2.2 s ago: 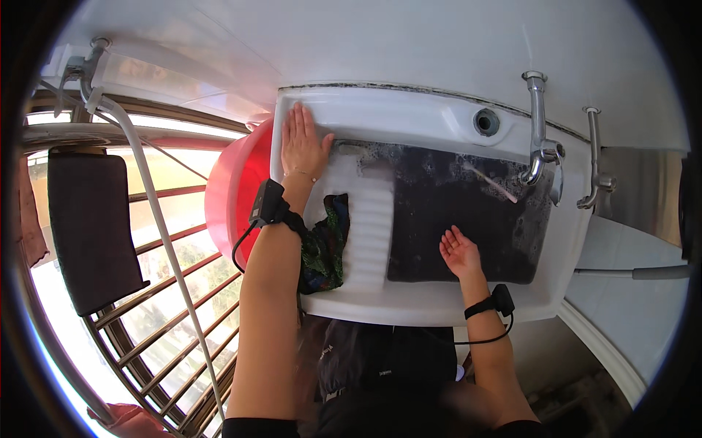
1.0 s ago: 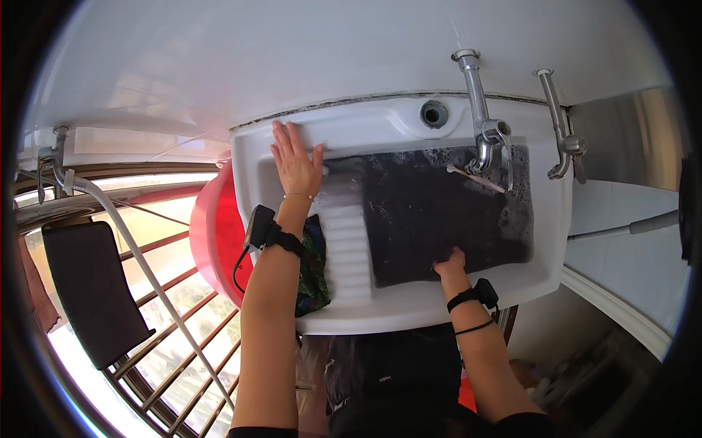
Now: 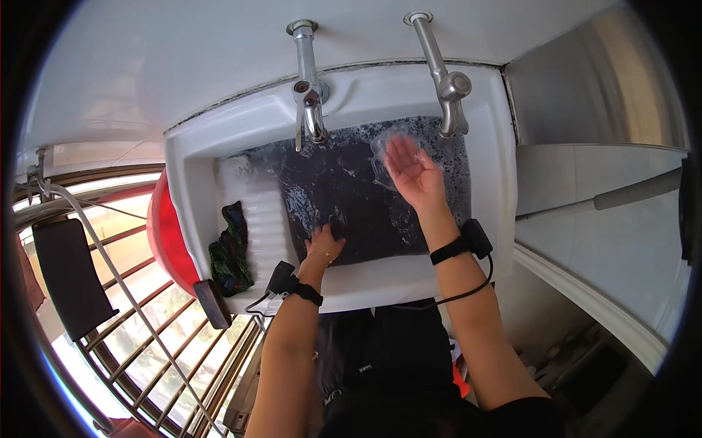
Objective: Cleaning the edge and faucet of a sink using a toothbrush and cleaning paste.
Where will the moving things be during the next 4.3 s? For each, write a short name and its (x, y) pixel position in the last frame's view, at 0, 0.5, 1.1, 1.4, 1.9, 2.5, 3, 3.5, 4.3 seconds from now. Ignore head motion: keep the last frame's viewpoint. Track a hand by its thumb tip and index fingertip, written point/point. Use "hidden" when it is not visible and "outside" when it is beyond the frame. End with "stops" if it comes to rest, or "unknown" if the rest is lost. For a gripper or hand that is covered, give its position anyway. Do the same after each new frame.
pink toothbrush: (415, 159) (417, 163) (427, 78) (408, 80) (387, 77) (421, 67) (431, 65) (382, 67) (447, 70)
left hand: (343, 244)/(328, 227) (299, 255)/(261, 223) stops
right hand: (420, 149)/(407, 138) (424, 177)/(427, 167) (459, 102)/(459, 93) (426, 92)/(432, 91) (408, 85)/(414, 87) (443, 77)/(442, 65) (448, 73)/(448, 67) (406, 67)/(408, 58) (460, 81)/(461, 75)

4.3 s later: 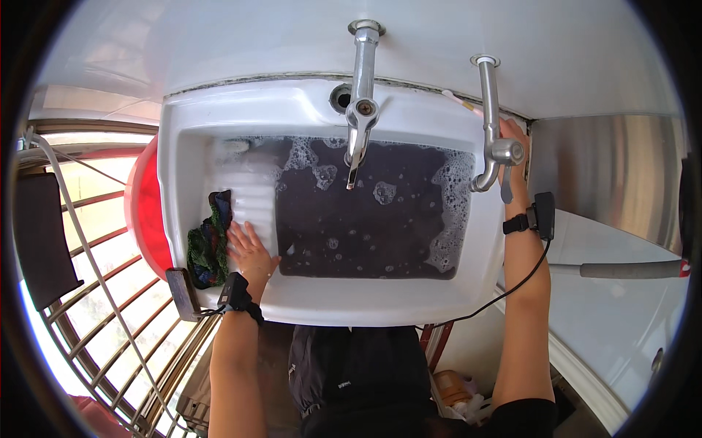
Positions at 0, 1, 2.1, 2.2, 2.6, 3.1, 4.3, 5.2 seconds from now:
pink toothbrush: (473, 107) (415, 191) (538, 144) (546, 149) (515, 134) (409, 109) (378, 106) (517, 134)
right hand: (485, 124)/(487, 118) (425, 201)/(421, 195) (488, 150)/(488, 142) (507, 152)/(506, 146) (451, 144)/(454, 133) (396, 136)/(399, 123) (377, 132)/(382, 117) (495, 150)/(493, 144)

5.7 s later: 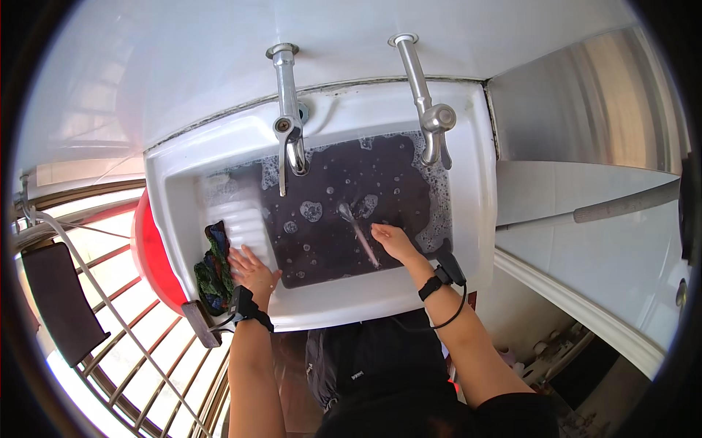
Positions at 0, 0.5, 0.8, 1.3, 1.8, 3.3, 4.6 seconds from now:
pink toothbrush: (361, 237) (361, 237) (361, 237) (361, 237) (361, 237) (361, 237) (468, 93)
right hand: (373, 229)/(373, 231) (395, 121)/(371, 112) (411, 179)/(399, 176) (442, 125)/(423, 110) (429, 222)/(421, 214) (326, 249)/(341, 234) (431, 121)/(418, 118)

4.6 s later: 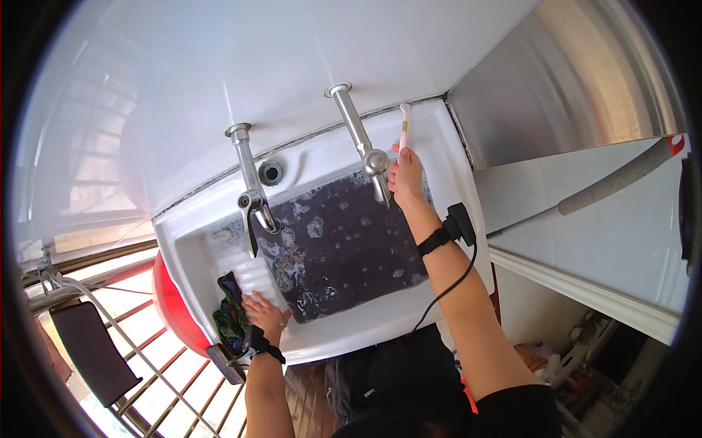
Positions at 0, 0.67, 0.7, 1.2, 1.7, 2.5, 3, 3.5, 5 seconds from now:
pink toothbrush: (404, 130) (402, 132) (408, 128) (300, 181) (336, 218) (210, 213) (359, 222) (216, 264) (185, 224)
right hand: (403, 148)/(392, 148) (402, 150)/(393, 154) (415, 144)/(405, 148) (326, 192)/(318, 203) (379, 218)/(377, 219) (339, 152)/(343, 144) (404, 200)/(399, 210) (353, 165)/(332, 164) (336, 146)/(322, 139)

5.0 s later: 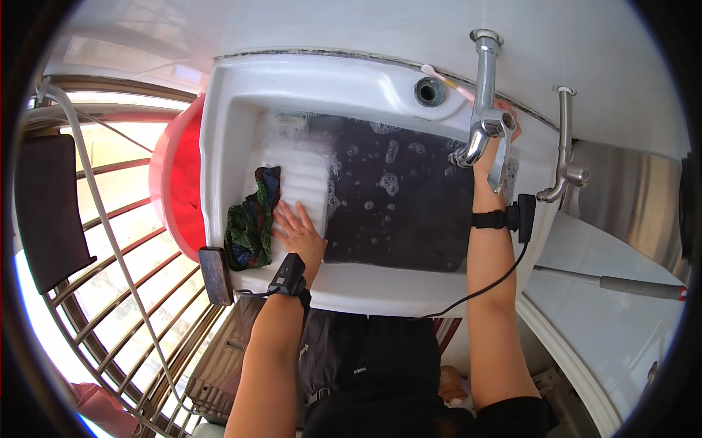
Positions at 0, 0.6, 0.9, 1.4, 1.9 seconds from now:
pink toothbrush: (455, 87) (461, 90) (457, 88) (445, 137) (432, 180)
right hand: (483, 114)/(479, 100) (487, 115)/(482, 101) (476, 109)/(478, 105) (501, 139)/(506, 136) (433, 196)/(425, 195)

